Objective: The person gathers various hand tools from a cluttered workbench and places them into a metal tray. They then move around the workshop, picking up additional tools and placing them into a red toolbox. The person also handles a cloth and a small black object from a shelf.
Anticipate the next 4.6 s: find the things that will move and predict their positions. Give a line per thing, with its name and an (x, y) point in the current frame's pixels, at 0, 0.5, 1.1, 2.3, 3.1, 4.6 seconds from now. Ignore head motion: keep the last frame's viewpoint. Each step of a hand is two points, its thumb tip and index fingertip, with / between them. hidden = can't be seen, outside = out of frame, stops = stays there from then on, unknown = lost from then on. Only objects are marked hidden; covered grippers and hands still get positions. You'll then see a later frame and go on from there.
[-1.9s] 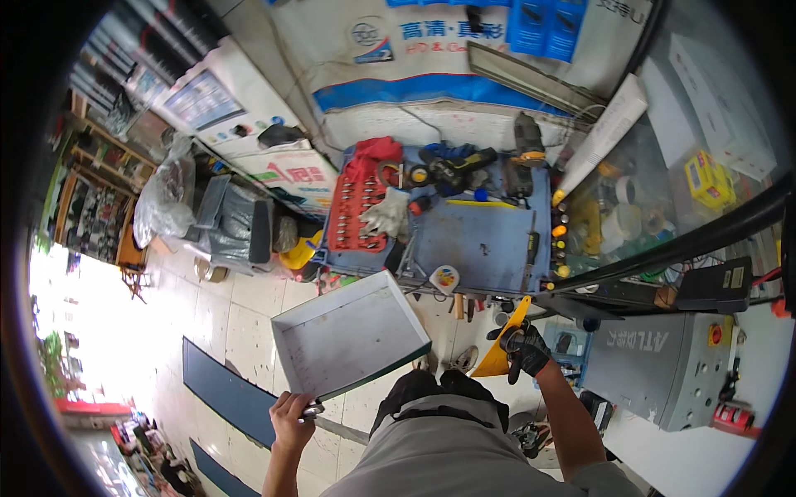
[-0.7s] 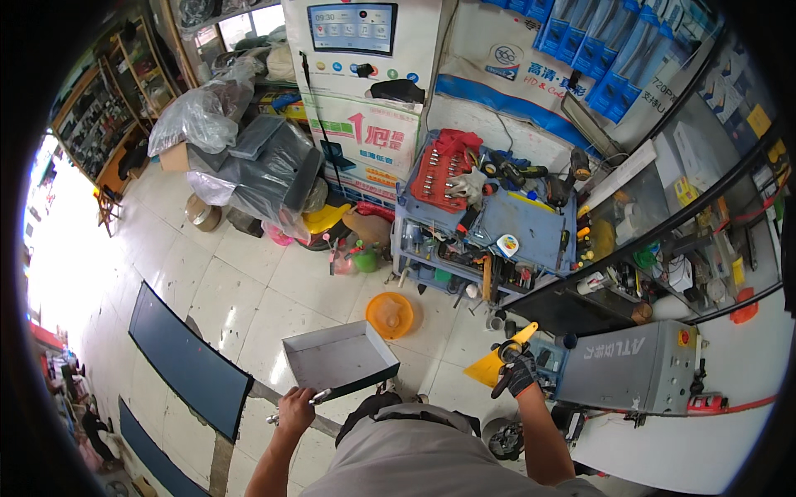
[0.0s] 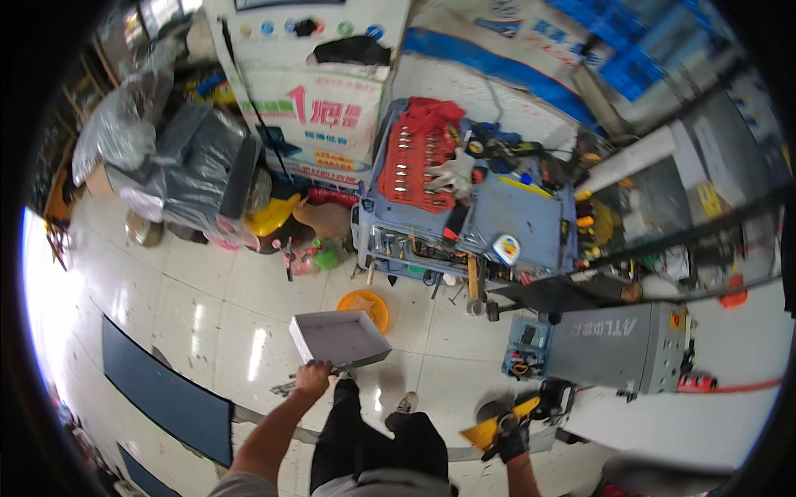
shallow gray tray: (340, 339) (351, 309) (354, 316) stops
yellow scraper with tape roll: (494, 427) (398, 357) (366, 323) (372, 314) stops
bunch of steel socket wrenches: (302, 381) (323, 338) (325, 354) (404, 341) (425, 333) (518, 298)
left hand: (326, 372)/(326, 371) (337, 337)/(336, 335) (333, 351)/(337, 344) (414, 344)/(416, 344) (436, 324)/(435, 331) (532, 308)/(530, 306)
right hand: (511, 420)/(508, 417) (408, 360)/(409, 359) (372, 318)/(373, 321) (394, 375)/(391, 386) (502, 284)/(519, 265) (523, 334)/(517, 332)

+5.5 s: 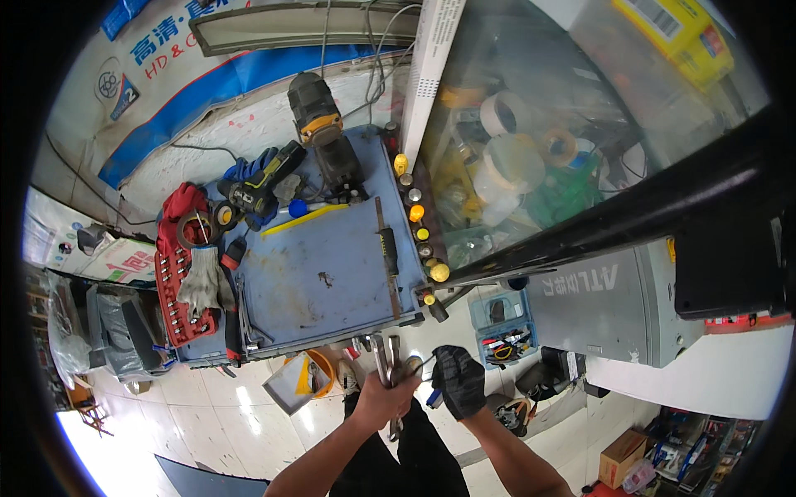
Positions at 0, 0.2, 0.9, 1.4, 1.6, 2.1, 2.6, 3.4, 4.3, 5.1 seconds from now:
bunch of steel socket wrenches: (388, 383) (389, 349) (398, 311) (400, 309) (400, 310) (384, 353) (331, 404) (305, 424) (305, 417) (321, 432)
blue-handled tool: (434, 393) (437, 364) hidden hidden hidden (435, 348) (352, 392) (310, 409) (307, 381) (307, 381)
left hand: (416, 379)/(411, 385) (415, 331)/(412, 337) (413, 293)/(404, 306) (415, 295)/(405, 306) (417, 296)/(407, 305) (407, 338)/(405, 349) (347, 390)/(347, 395) (315, 423)/(312, 420) (309, 418)/(308, 420) (329, 430)/(328, 432)
right hand: (441, 357)/(436, 352) (446, 324)/(438, 322) (441, 285)/(444, 284) (443, 293)/(442, 295) (445, 291)/(441, 293) (439, 337)/(435, 343) (372, 413)/(365, 400) (343, 400)/(338, 390) (348, 394)/(347, 383) (310, 343)/(311, 347)

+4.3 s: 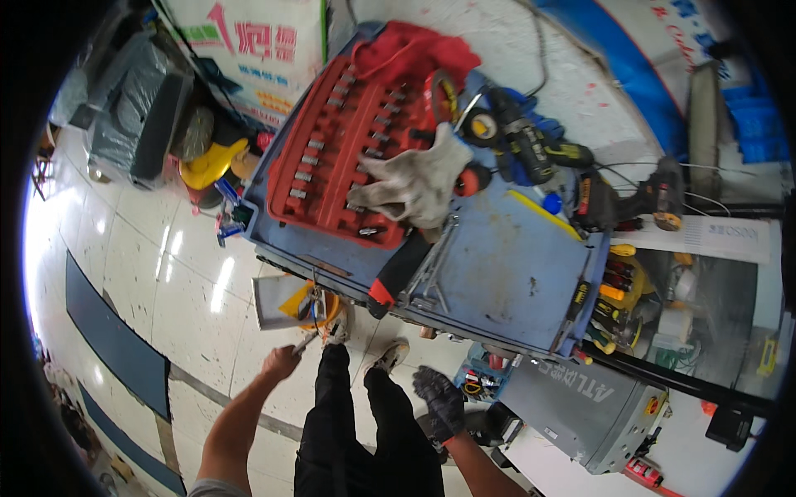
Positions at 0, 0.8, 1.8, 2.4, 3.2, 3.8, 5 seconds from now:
bunch of steel socket wrenches: (294, 352) (345, 400) (301, 375) (322, 374) (381, 388) (410, 458) (342, 469)
thin metal rod tools: hidden (434, 268) (434, 268) (443, 277) (456, 404) (447, 408) (439, 407)
left hand: (299, 357)/(293, 355) (360, 404)/(348, 401) (320, 377)/(313, 375) (337, 379)/(331, 377) (413, 383)/(420, 376) (421, 449)/(427, 437) (350, 461)/(360, 454)
right hand: (422, 383)/(422, 369) (440, 319)/(435, 323) (444, 264)/(451, 254) (447, 288)/(453, 268) (474, 409)/(460, 406) (432, 409)/(426, 409) (481, 418)/(473, 405)

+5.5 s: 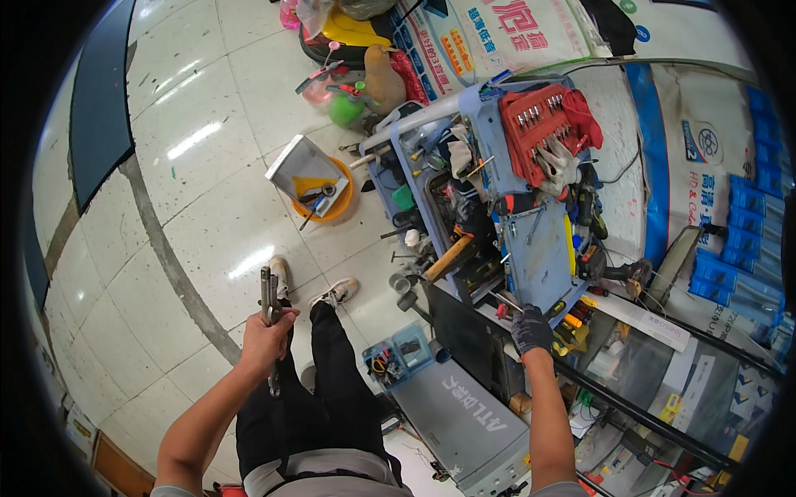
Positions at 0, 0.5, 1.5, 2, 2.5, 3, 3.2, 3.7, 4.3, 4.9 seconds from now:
bunch of steel socket wrenches: (270, 328) (326, 342) (415, 308) (436, 271) (469, 281) (472, 278) (466, 279) (463, 273) stops
left hand: (294, 316)/(298, 319) (351, 337)/(353, 341) (436, 302)/(434, 308) (458, 278)/(454, 284) (488, 298)/(485, 293) (489, 294)/(486, 288) (486, 294)/(483, 284) stops
right hand: (518, 312)/(523, 311) (507, 310)/(523, 299) (517, 242)/(514, 243) (515, 288)/(507, 277) (495, 300)/(497, 277) (495, 298)/(498, 285) (493, 297)/(497, 287) (497, 292)/(503, 281) (497, 297)/(501, 285) (494, 290)/(491, 279)

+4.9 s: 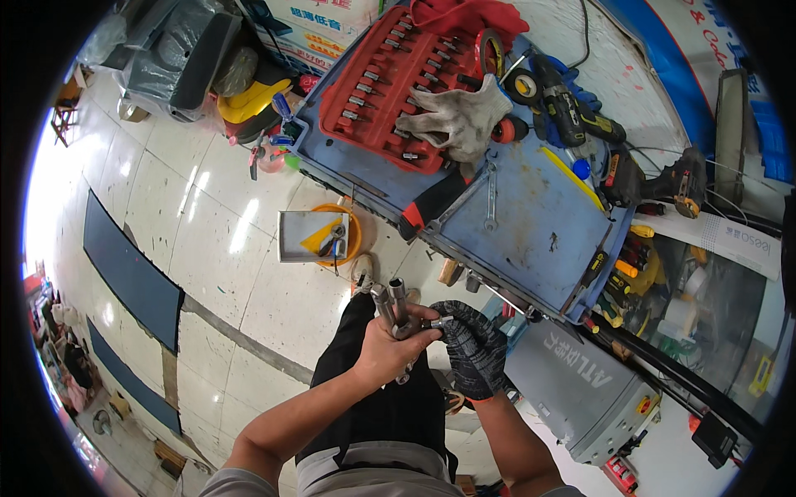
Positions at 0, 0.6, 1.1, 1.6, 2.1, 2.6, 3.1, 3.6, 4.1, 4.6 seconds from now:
bunch of steel socket wrenches: (394, 327) (389, 318) (375, 300) (386, 225) (394, 214) (373, 258) (390, 331) (388, 338) (403, 356) (407, 330)
long silver wrench: (460, 199) (460, 199) (460, 199) (523, 196) (555, 248) (541, 332) (543, 314) (538, 311) (542, 314) hidden
small silver wrench: (491, 196) (491, 196) (491, 196) (514, 183) (519, 201) stops
red and black utility knife: (434, 201) (434, 201) (434, 201) (436, 199) (459, 205) stops
left hand: (436, 335)/(432, 317) (427, 317)/(422, 306) (406, 292)/(405, 289) (413, 240)/(401, 221) (414, 229)/(404, 208) (399, 266)/(394, 252) (409, 339)/(408, 333) (407, 343)/(407, 338) (423, 344)/(424, 340) (429, 328)/(430, 326)
right hand: (449, 324)/(444, 310) (467, 308)/(465, 289) (460, 196)/(494, 184) (514, 213)/(526, 209) (550, 242)/(555, 239) (530, 342)/(530, 337) (540, 319)/(539, 310) (544, 312)/(546, 307) (532, 327)/(524, 318) (409, 382)/(419, 362)

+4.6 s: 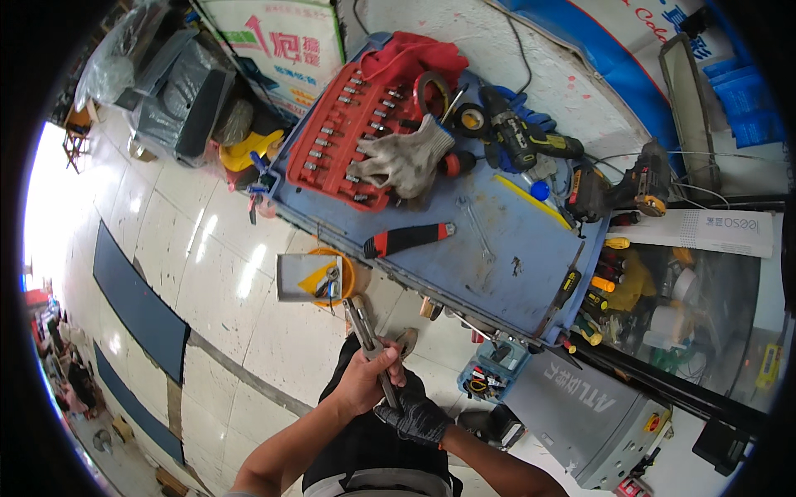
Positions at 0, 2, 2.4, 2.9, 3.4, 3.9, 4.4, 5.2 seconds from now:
bunch of steel socket wrenches: (373, 354) (370, 279) (357, 285) (345, 305) (331, 310) (326, 316) (348, 307) (360, 306)
stubby red and black screwdriver: (458, 163) (464, 216) (453, 209) (361, 288) (348, 304) (350, 321) (382, 318) (392, 326)
flexible metal cable tool: hidden (424, 184) (424, 184) (424, 184) (419, 202) (496, 244) (431, 243) (403, 288)
flat black strip: hidden (441, 141) (441, 141) (441, 141) (441, 141) (469, 266) (480, 251) (480, 251)
left hand: (393, 352)/(395, 351) (407, 272)/(402, 263) (379, 281)/(387, 266) (333, 292)/(362, 291) (319, 296)/(353, 298) (329, 315)/(356, 317) (346, 304)/(376, 307) (373, 324)/(395, 327)
right hand: (381, 406)/(390, 387) (444, 205)/(450, 219) (429, 230)/(426, 218) (379, 290)/(366, 262) (416, 180)/(436, 172) (477, 245)/(470, 243) (406, 286)/(390, 276) (542, 213)/(541, 205)

